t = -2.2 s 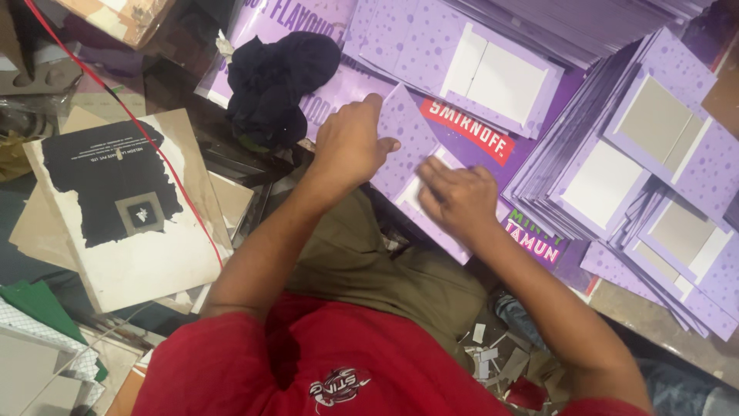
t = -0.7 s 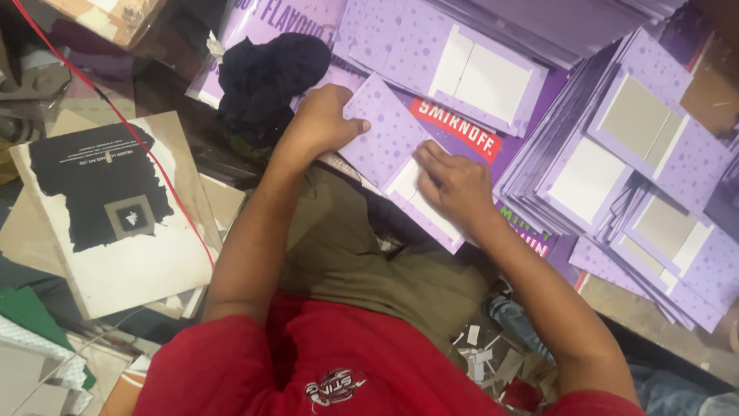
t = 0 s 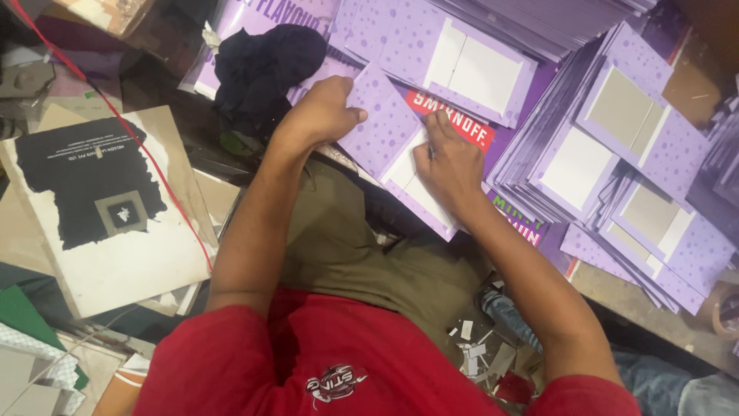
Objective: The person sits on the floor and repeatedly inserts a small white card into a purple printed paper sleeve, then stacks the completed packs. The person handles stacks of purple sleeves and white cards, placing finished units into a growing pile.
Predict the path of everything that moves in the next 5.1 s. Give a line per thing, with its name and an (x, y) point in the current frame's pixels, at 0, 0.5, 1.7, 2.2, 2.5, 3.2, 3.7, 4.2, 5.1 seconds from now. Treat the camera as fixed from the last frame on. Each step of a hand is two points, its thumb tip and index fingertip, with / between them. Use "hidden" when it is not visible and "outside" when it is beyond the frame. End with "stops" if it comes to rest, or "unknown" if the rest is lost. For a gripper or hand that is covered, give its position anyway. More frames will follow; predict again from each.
purple dotted sleeve with white panel: (400, 148) (399, 158) (422, 170) (408, 157) (405, 141) (402, 145) (414, 175) (408, 176) (406, 138)
left hand: (363, 116)/(348, 106) (358, 128)/(342, 113) (392, 128)/(382, 121) (365, 128)/(361, 120) (352, 114)/(351, 110) (350, 130)/(336, 123) (363, 140)/(355, 123) (366, 161)/(364, 134) (326, 117)/(316, 111)
right hand: (425, 147)/(430, 119) (422, 156)/(416, 137) (433, 152)/(428, 131) (420, 160)/(419, 140) (395, 186)/(391, 173) (390, 195)/(387, 172) (369, 170)/(367, 136) (377, 157)/(386, 133) (466, 181)/(490, 150)

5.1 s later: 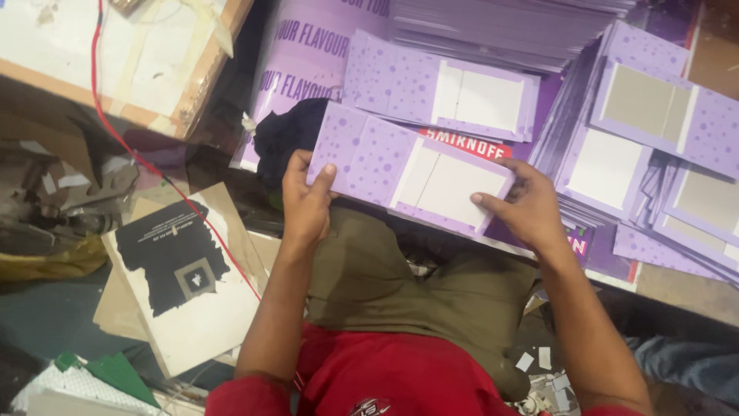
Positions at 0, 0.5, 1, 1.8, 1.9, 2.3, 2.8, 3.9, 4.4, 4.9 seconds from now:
purple dotted sleeve with white panel: (410, 170) (395, 176) (377, 164) (394, 186) (391, 177) (412, 156) (425, 93) hidden hidden hidden
black cloth: (286, 139) (294, 123) (425, 197) (333, 153) (274, 138) (265, 150) stops
small stack of purple sleeves: (439, 90) (439, 90) (439, 90) (439, 90) (439, 90) (439, 90) (439, 90) (436, 121) (445, 107) (439, 85)
left hand: (334, 167)/(326, 164) (300, 141)/(283, 111) (438, 206)/(454, 182) (344, 162)/(348, 156) (296, 137)/(285, 135) (354, 145)/(311, 99) (363, 74)/(322, 45) (390, 109)/(374, 89) (403, 80)/(359, 58) (400, 74)/(366, 41)
right hand: (477, 198)/(497, 163) (471, 220)/(458, 206) (467, 226)/(458, 215) (467, 230)/(453, 222) (470, 230)/(459, 221) (504, 182)/(505, 190) (480, 93)/(536, 81) (544, 110)/(519, 128) (515, 90)/(542, 93) (457, 121)/(507, 69)

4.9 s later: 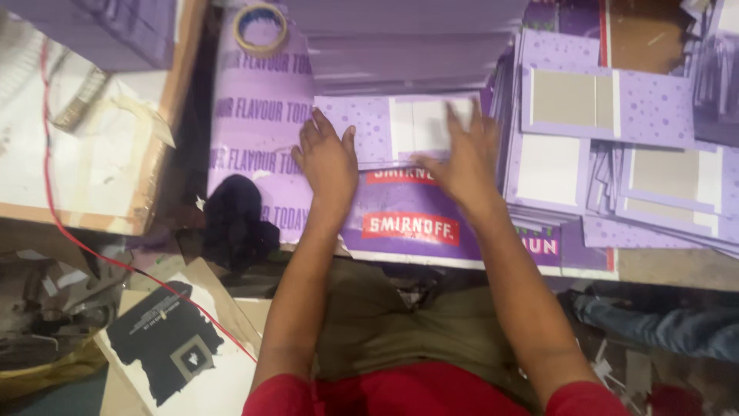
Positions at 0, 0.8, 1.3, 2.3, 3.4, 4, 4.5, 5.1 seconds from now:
black cloth: (237, 222) (237, 222) (237, 222) (237, 222) (371, 208) (378, 205) (360, 208) (322, 307)
purple dotted sleeve with grey panel: (607, 104) (607, 104) (606, 114) (359, 222) (322, 206) (326, 206) (328, 202) (351, 197)
left hand: (353, 132)/(314, 111) (335, 125)/(316, 121) (336, 133)/(325, 133) (374, 262)/(381, 241) (378, 219)/(383, 194) (386, 231)/(386, 209) (383, 225)/(380, 225) (313, 301)/(315, 305)
right hand: (414, 165)/(449, 109) (448, 157)/(464, 130) (608, 129)/(671, 149) (457, 236)/(450, 198) (403, 216)/(403, 218) (408, 214)/(411, 218) (406, 209)/(406, 214) (429, 211)/(427, 213)

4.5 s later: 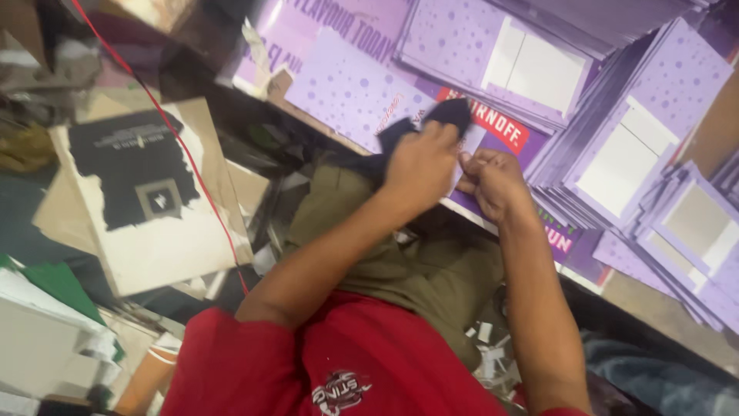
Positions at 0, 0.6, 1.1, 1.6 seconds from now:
black cloth: (425, 133) (350, 219) (320, 157) (335, 216)
purple dotted sleeve with grey panel: (379, 110) (422, 116) (426, 129) (414, 173)
left hand: (441, 161)/(438, 160) (349, 209)/(341, 213) (316, 122)/(325, 131) (323, 171)/(375, 168)
right hand: (461, 155)/(458, 160) (504, 168)/(500, 169) (508, 168)/(499, 172) (458, 279)/(455, 283)

